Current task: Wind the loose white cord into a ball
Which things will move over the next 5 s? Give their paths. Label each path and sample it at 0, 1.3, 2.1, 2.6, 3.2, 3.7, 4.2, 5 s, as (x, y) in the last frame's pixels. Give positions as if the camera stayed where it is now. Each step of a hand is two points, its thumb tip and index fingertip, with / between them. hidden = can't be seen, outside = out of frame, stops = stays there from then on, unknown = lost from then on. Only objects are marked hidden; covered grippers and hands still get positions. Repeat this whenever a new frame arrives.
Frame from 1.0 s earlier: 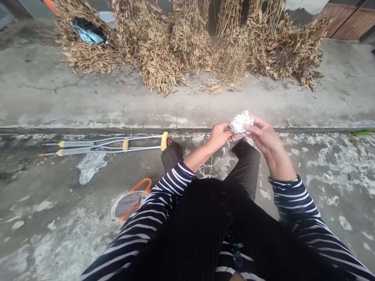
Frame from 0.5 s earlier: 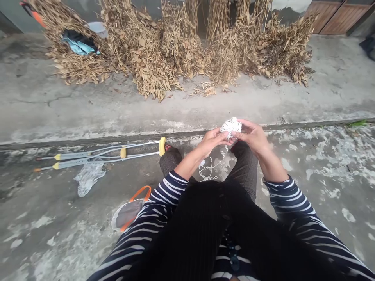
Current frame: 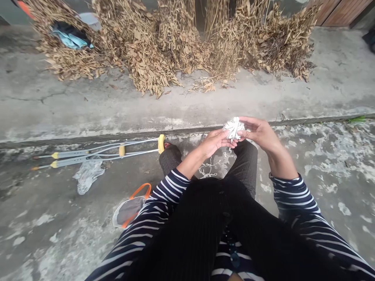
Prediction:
ball of white cord: (234, 129) (249, 119) (291, 90) (317, 94) (272, 99) (251, 103) (257, 101) (244, 106)
loose tangled white cord: (208, 167) (207, 166) (202, 165) (200, 161) (201, 158) (205, 164) (201, 162) (209, 161)
left hand: (230, 131)/(236, 134) (231, 141)/(229, 146) (211, 147)/(209, 150) (213, 125)/(211, 128) (195, 143)/(198, 139) (248, 120)/(246, 118) (230, 134)/(226, 139) (241, 121)/(241, 117)
right hand: (236, 134)/(233, 120) (252, 119)/(248, 115) (294, 92)/(295, 88) (327, 99)/(327, 87) (273, 100)/(271, 91) (252, 103)/(252, 96) (257, 102)/(258, 97) (243, 107)/(244, 100)

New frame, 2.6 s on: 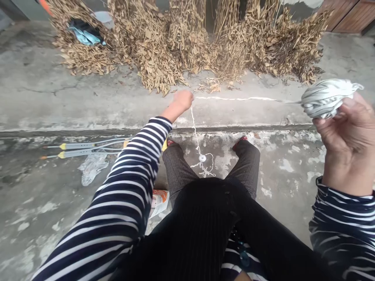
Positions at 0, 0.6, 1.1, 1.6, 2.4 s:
ball of white cord: (326, 98) (279, 101) (258, 104) (264, 103) (251, 107)
loose tangled white cord: (203, 160) (204, 157) (208, 163) (204, 160) (212, 161)
left hand: (218, 126)/(216, 128) (198, 142)/(201, 139) (253, 122)/(252, 120) (234, 135)/(230, 140) (247, 122)/(246, 118)
right hand: (337, 103)/(336, 92) (281, 103)/(279, 93) (259, 105)/(259, 98) (265, 104)/(265, 99) (250, 108)/(251, 102)

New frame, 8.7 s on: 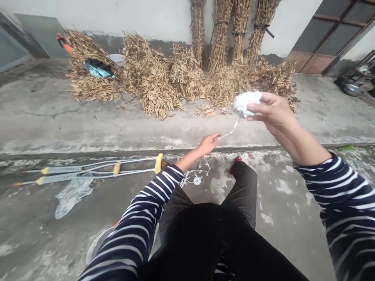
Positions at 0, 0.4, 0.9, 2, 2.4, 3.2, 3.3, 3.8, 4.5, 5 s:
ball of white cord: (247, 105) (234, 110) (239, 111) (223, 155) (224, 158) (230, 155) (230, 158) (229, 157) (240, 138) (239, 140)
loose tangled white cord: (191, 176) (205, 175) (203, 174) (196, 171) (197, 168) (196, 176) (193, 177) (191, 180) (193, 178) (195, 177)
left hand: (220, 144)/(222, 138) (237, 125)/(236, 127) (231, 142)/(229, 146) (209, 123)/(215, 120) (213, 129)/(216, 129) (224, 149)/(226, 149) (224, 151)/(226, 152) (223, 152)/(224, 156) (222, 148)/(221, 154) (222, 152)/(218, 158)
right hand: (245, 107)/(247, 97) (231, 112)/(233, 103) (232, 114)/(238, 106) (225, 161)/(223, 149) (228, 162)/(223, 155) (234, 154)/(228, 149) (234, 156)/(229, 151) (230, 158)/(231, 151) (243, 142)/(240, 130) (237, 147)/(237, 131)

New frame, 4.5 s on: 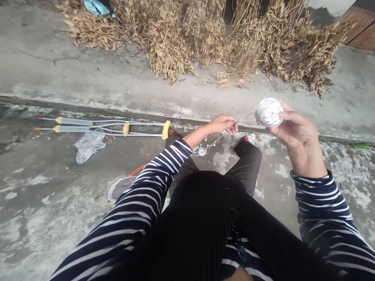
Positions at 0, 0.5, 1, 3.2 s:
left hand: (238, 123)/(235, 129) (238, 127)/(232, 133) (234, 123)/(231, 127) (251, 98)/(254, 93)
right hand: (273, 117)/(269, 103) (267, 120)/(270, 101) (257, 119)/(270, 101) unknown

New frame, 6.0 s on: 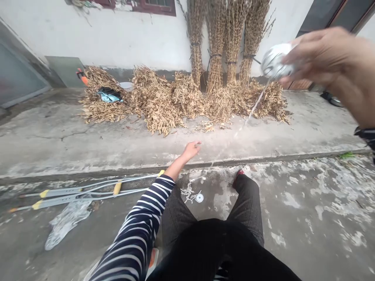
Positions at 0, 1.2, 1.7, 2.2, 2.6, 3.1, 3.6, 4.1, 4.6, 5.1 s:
ball of white cord: (278, 62) (244, 102) (237, 109) (235, 132) (229, 151) (234, 124) (257, 78) (233, 155) (242, 113) (242, 155)
loose tangled white cord: (190, 193) (199, 195) (203, 193) (196, 194) (196, 192) (194, 193) (203, 194) (198, 187) (215, 193) (197, 194)
left hand: (203, 148)/(203, 145) (232, 140)/(230, 145) (237, 131)/(237, 139) (226, 135)/(225, 141) (221, 128)/(218, 135) (229, 138)/(226, 145) (227, 142)/(223, 147) (222, 133)/(219, 140) (231, 148)/(227, 155) (225, 144)/(222, 149)
right hand: (279, 63)/(285, 56) (244, 104)/(246, 97) (233, 114)/(239, 104) (231, 139)/(235, 129) (232, 159)/(230, 145) (234, 128)/(233, 118) (247, 91)/(254, 75) (230, 162)/(231, 151) (239, 122)/(242, 110) (247, 160)/(234, 151)

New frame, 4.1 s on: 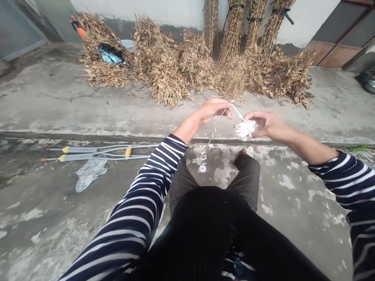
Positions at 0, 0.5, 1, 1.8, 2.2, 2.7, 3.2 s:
ball of white cord: (246, 130) (263, 83) (253, 132) (275, 58) (284, 14) (268, 41) (307, 17)
loose tangled white cord: (204, 157) (220, 164) (203, 163) (213, 167) (213, 145) (221, 150) (214, 158)
left hand: (236, 104)/(231, 113) (243, 122)/(237, 129) (237, 118)/(233, 123) (247, 81)/(241, 94) (254, 64)/(248, 78) (248, 79)/(243, 91) (230, 118)/(229, 122)
right hand: (241, 135)/(243, 125) (257, 94)/(264, 78) (258, 137)/(245, 128) (282, 68)/(273, 54) (285, 27)/(288, 15) (268, 49)/(274, 41) (303, 24)/(313, 10)

